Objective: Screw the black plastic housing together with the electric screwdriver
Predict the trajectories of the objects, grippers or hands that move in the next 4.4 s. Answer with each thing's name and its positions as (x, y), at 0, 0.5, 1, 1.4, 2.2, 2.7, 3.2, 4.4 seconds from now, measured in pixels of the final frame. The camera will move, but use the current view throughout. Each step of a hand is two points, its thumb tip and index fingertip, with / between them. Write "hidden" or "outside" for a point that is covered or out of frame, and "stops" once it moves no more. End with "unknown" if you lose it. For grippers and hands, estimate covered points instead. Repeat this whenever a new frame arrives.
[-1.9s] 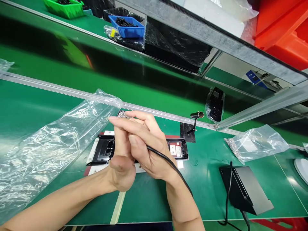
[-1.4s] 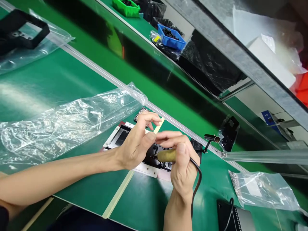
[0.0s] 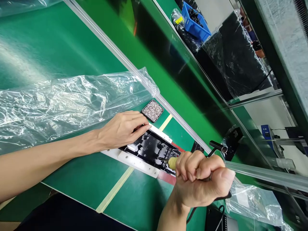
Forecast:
yellow-handled corded electric tool: (178, 164) (176, 165) (175, 167) (177, 168) (177, 169) (177, 169) (180, 172) (180, 174)
right hand: (226, 163)/(202, 177) (227, 166)/(200, 178) (229, 170)/(199, 180) (229, 170)/(201, 180) (231, 172)/(201, 182) (229, 172)/(200, 183) (228, 173)/(198, 184) (228, 174)/(196, 183)

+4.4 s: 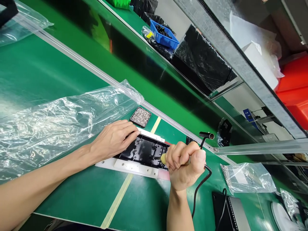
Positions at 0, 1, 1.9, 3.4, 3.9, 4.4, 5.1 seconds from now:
right hand: (200, 146)/(183, 163) (201, 144)/(184, 162) (202, 142)/(185, 160) (201, 142)/(194, 143) (202, 142)/(195, 145) (200, 142)/(194, 145) (198, 142)/(192, 147)

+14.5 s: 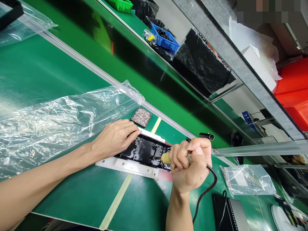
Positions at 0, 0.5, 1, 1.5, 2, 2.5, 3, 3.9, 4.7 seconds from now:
yellow-handled corded electric tool: (169, 158) (169, 158) (169, 158) (169, 158) (169, 158) (169, 159) (170, 159) (172, 161) (179, 158)
right hand: (195, 143)/(189, 152) (196, 142)/(190, 152) (196, 144)/(189, 152) (195, 143)/(189, 151) (196, 143)/(189, 152) (195, 143)/(188, 152) (195, 144)/(188, 152) (194, 145)/(188, 153) (191, 141)/(185, 144)

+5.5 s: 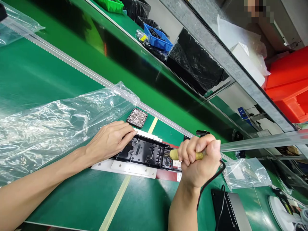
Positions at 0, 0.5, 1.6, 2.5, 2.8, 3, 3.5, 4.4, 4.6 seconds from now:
yellow-handled corded electric tool: (183, 155) (177, 144) (198, 149) (205, 147) (209, 148) (210, 149) (208, 148) (188, 144) (185, 143)
left hand: (134, 132)/(131, 135) (134, 132)/(131, 136) (138, 114)/(137, 117) (145, 114)/(142, 117) (156, 141)/(151, 145) (155, 144)/(151, 148) (150, 146)/(154, 147) (142, 141)/(150, 139) (136, 137)/(144, 134)
right hand: (215, 137)/(198, 151) (208, 126)/(193, 144) (225, 135)/(211, 151) (232, 134)/(219, 150) (236, 135)/(221, 151) (238, 137)/(223, 153) (235, 134)/(219, 152) (211, 129)/(196, 146) (207, 128)/(193, 146)

